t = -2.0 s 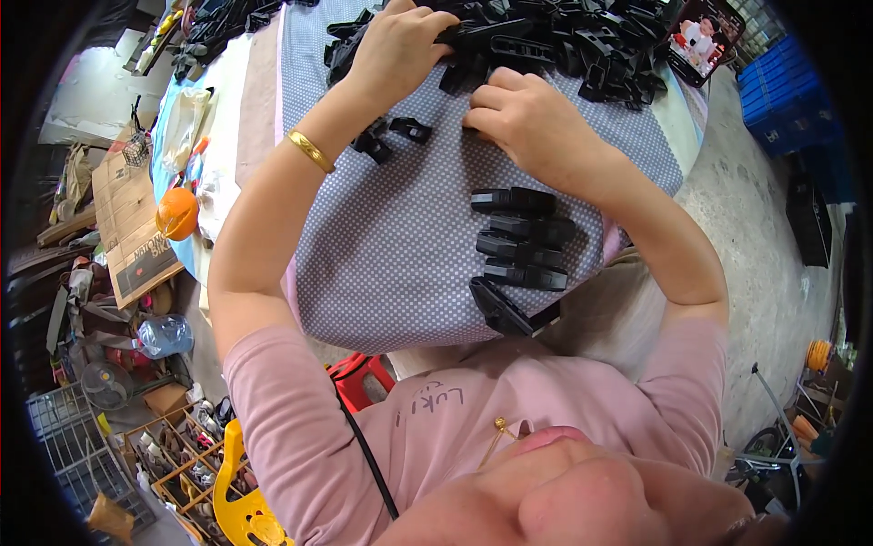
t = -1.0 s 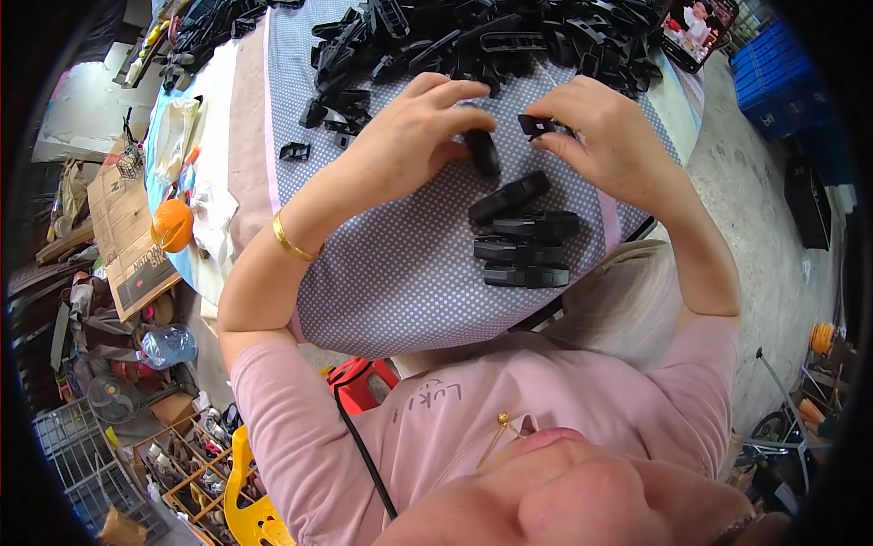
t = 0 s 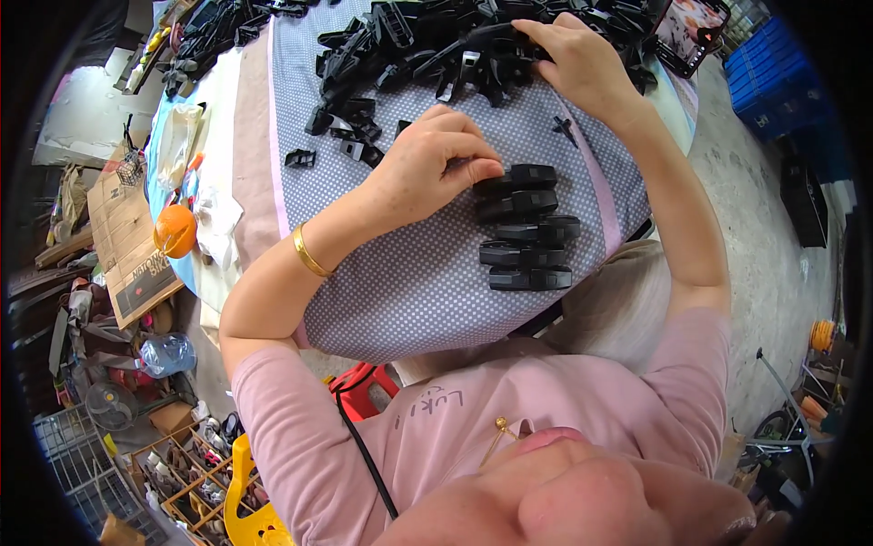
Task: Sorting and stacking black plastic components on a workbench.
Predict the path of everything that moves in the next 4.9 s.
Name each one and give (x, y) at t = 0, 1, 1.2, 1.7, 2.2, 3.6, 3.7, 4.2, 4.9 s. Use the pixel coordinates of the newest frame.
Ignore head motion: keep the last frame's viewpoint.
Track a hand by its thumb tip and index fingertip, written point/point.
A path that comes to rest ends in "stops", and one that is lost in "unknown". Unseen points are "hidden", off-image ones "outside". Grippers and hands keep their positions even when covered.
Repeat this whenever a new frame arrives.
black plastic clip: hidden (488, 152) (482, 152) (482, 153) (512, 166) (537, 212) stops
black plastic clip: hidden hidden hidden hidden hidden (457, 153) (469, 139) (473, 147) (483, 179)
small black plastic cap: hidden hidden (497, 133) (520, 143) hidden hidden hidden hidden hidden
small black plastic cap: hidden hidden hidden hidden hidden (488, 133) (514, 138) (521, 136) hidden
left hand: (492, 179)/(490, 158) (482, 162)/(479, 141) (476, 163)/(469, 141) (471, 167)/(465, 143) (494, 178)/(489, 159) (462, 162)/(455, 130) (467, 158)/(462, 126) (461, 151)/(460, 123) (449, 139)/(437, 123)
right hand: (534, 58)/(515, 21) (549, 79)/(543, 52) (508, 141)/(490, 111) (538, 151)/(528, 131) (518, 53)/(513, 34) (500, 144)/(481, 117) (519, 152)/(504, 124) (523, 158)/(513, 129) (511, 182)/(506, 157)

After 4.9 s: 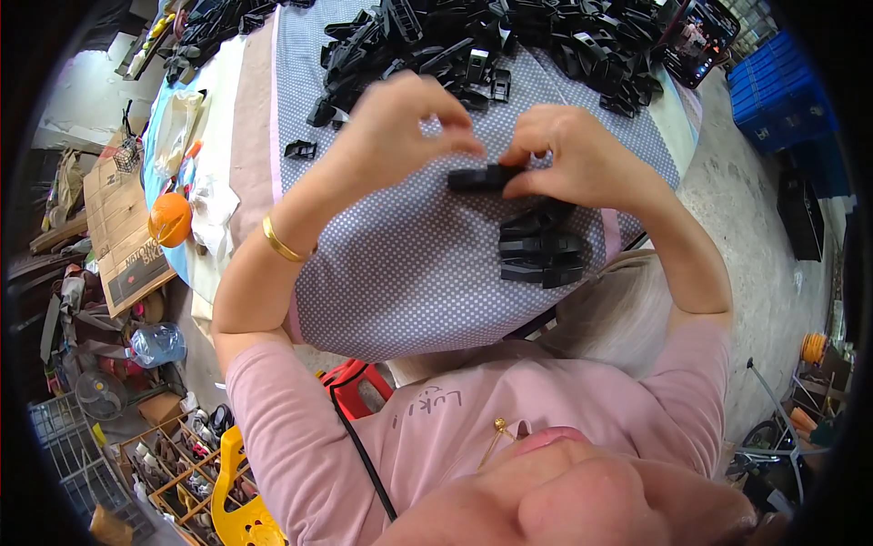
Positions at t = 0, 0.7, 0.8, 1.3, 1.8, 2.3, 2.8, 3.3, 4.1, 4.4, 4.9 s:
black plastic clip: (487, 179) (477, 218) stops
black plastic clip: hidden (419, 53) (471, 112) (484, 145) (491, 143) (496, 144) (510, 197) stops
black plastic clip: hidden hidden hidden hidden hidden hidden hidden (390, 86) (453, 126) (460, 144) (475, 146)
small black plastic cap: hidden hidden hidden hidden hidden hidden hidden hidden (521, 129) (526, 162) (525, 143)
left hand: (453, 137)/(442, 121) (412, 76)/(402, 57) (455, 126)/(450, 105) (475, 159)/(478, 131) (478, 156)/(475, 134) (481, 158)/(474, 140) (448, 141)/(450, 118) (377, 94)/(379, 74) (461, 141)/(459, 115) (445, 141)/(457, 113) (462, 156)/(453, 137)
right hand: (514, 183)/(511, 158) (530, 99)/(524, 81) (538, 99)/(530, 83) (489, 132)/(469, 90) (541, 146)/(530, 118) (554, 142)/(549, 119) (528, 137)/(513, 118) (491, 78)/(473, 61) (522, 138)/(508, 117) (536, 161)/(522, 135) (532, 150)/(521, 124)

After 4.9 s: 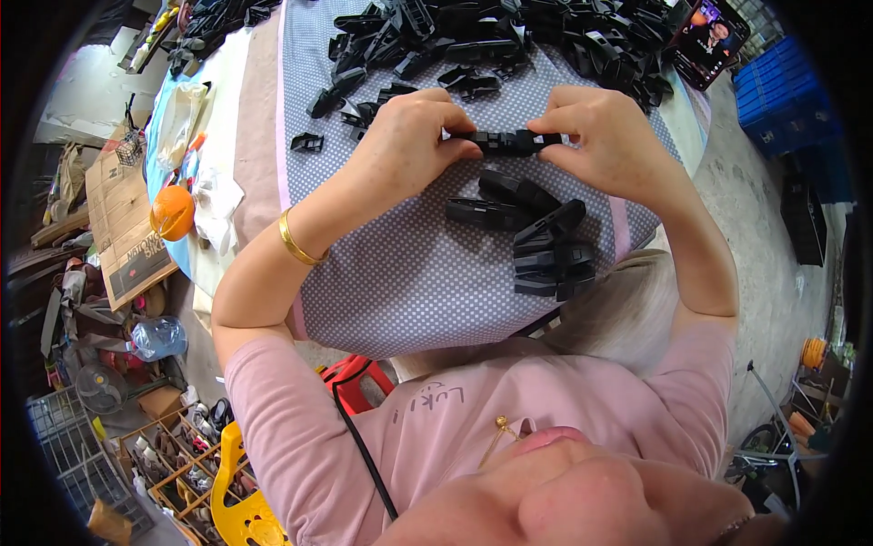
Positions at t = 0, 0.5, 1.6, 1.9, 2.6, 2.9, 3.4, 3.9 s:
black plastic clip: (487, 142) (502, 146) (523, 169) stops
small black plastic cap: hidden hidden hidden hidden (529, 97) (498, 113) (512, 95) (511, 125)
left hand: (473, 151)/(465, 132) (487, 160)/(477, 141) (474, 129)/(480, 100) (474, 143)/(473, 118) (480, 143)/(471, 118) stops
right hand: (544, 148)/(534, 121) (531, 151)/(518, 128) (503, 89)/(489, 72) (501, 119)/(477, 103) (528, 96)/(524, 76) (512, 107)/(505, 97) (508, 101)/(493, 81) (515, 134)/(502, 109)

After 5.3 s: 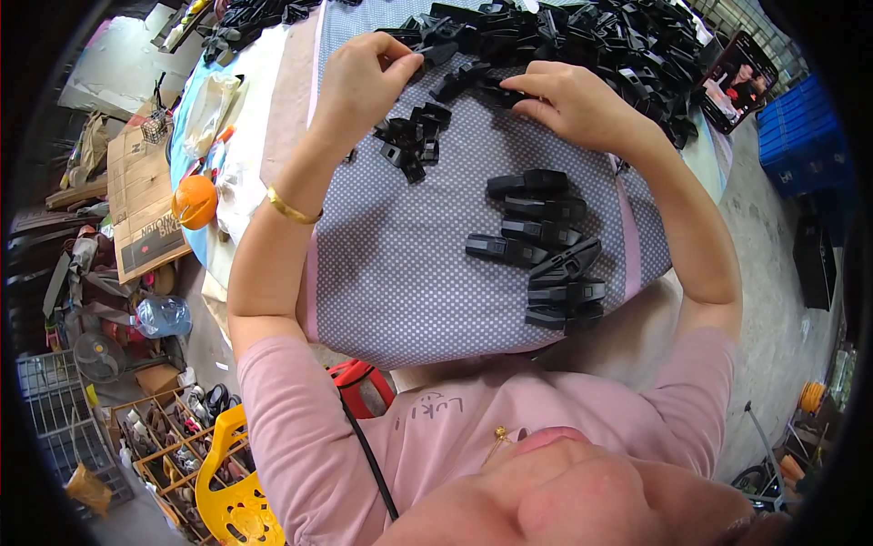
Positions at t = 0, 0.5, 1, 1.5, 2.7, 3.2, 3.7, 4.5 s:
black plastic clip: (428, 59) (486, 155) (472, 155) (482, 137) (512, 196) stops
black plastic clip: hidden hidden hidden hidden hidden hidden (425, 130) (489, 147)
small black plastic cap: (510, 96) (509, 104) (522, 94) (523, 131) hidden hidden hidden hidden
small black plastic cap: hidden hidden hidden hidden hidden hidden (505, 134) (524, 138)
left hand: (419, 63)/(410, 56) (462, 158)/(470, 135) (444, 153)/(488, 145) (478, 157)/(467, 135) (506, 131)/(474, 68) (456, 84)/(459, 61) (408, 133)/(429, 122) (464, 168)/(461, 146)
right hand: (517, 107)/(507, 88) (516, 110)/(508, 91) (528, 102)/(523, 81) (535, 137)/(524, 116) (502, 156)/(502, 108) (534, 91)/(535, 70) (519, 150)/(508, 125) (530, 152)/(513, 123)

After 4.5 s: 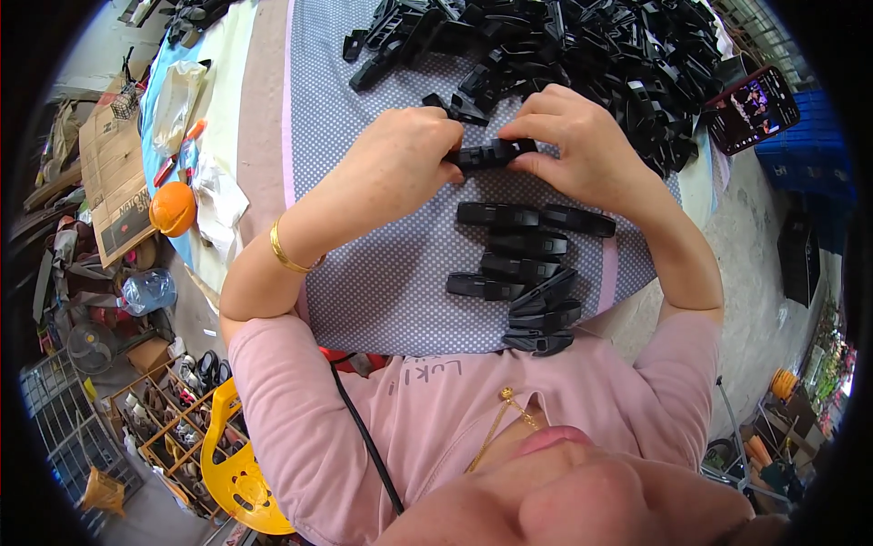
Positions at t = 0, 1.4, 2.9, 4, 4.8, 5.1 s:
black plastic clip: (477, 157) (497, 209) stops
black plastic clip: hidden (452, 119) (492, 146) (486, 154) (479, 182) (479, 182)
black plastic clip: (377, 68) (377, 68) (377, 68) (377, 68) (402, 93) (476, 134)
left hand: (451, 174)/(448, 149) (458, 145)/(456, 120) (459, 160)/(458, 141) (468, 161)/(459, 144) (383, 93)/(396, 68) (442, 135)/(437, 115)
right hand: (521, 161)/(505, 132) (507, 150)/(501, 128) (510, 155)/(498, 129) (505, 168)/(493, 140) (509, 168)/(491, 149) (512, 121)/(500, 97)

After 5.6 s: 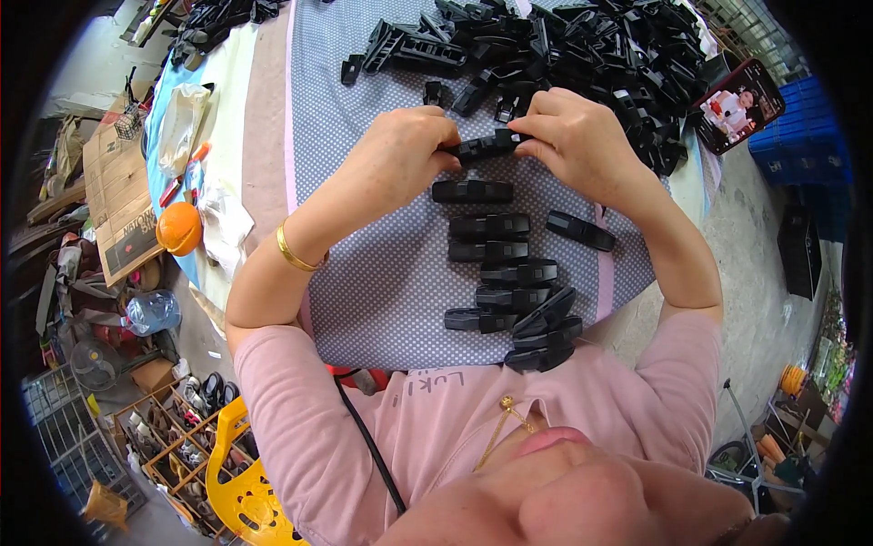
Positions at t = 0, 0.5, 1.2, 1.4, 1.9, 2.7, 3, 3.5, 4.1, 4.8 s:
black plastic clip: (476, 149) (482, 167) (487, 182) (487, 182) (487, 182) (487, 182) (487, 182) hidden hidden hidden
black plastic clip: hidden hidden (398, 48) (467, 120) (475, 138) (502, 198) stops
black plastic clip: (473, 93) (473, 93) (473, 93) (473, 93) (473, 93) (473, 93) (476, 99) (477, 139) (476, 144) (479, 167)
small black plastic cap: hidden hidden hidden hidden hidden (544, 128) (537, 125) (495, 169) (505, 135) hidden
left hand: (451, 161)/(449, 148) (460, 173)/(460, 158) (391, 46)/(395, 37) (449, 100)/(455, 103) (460, 151)/(457, 126) (475, 155)/(463, 134) (473, 125)/(452, 108) (460, 139)/(481, 121) (454, 159)/(448, 144) (455, 148)/(452, 130)
right hand: (520, 151)/(516, 128) (507, 177)/(500, 154) (509, 151)/(497, 118) (528, 156)/(503, 128) (509, 152)/(491, 126) (542, 140)/(553, 108) (534, 135)/(531, 108) (512, 166)/(493, 147) (514, 144)/(497, 116) (506, 156)/(505, 125)

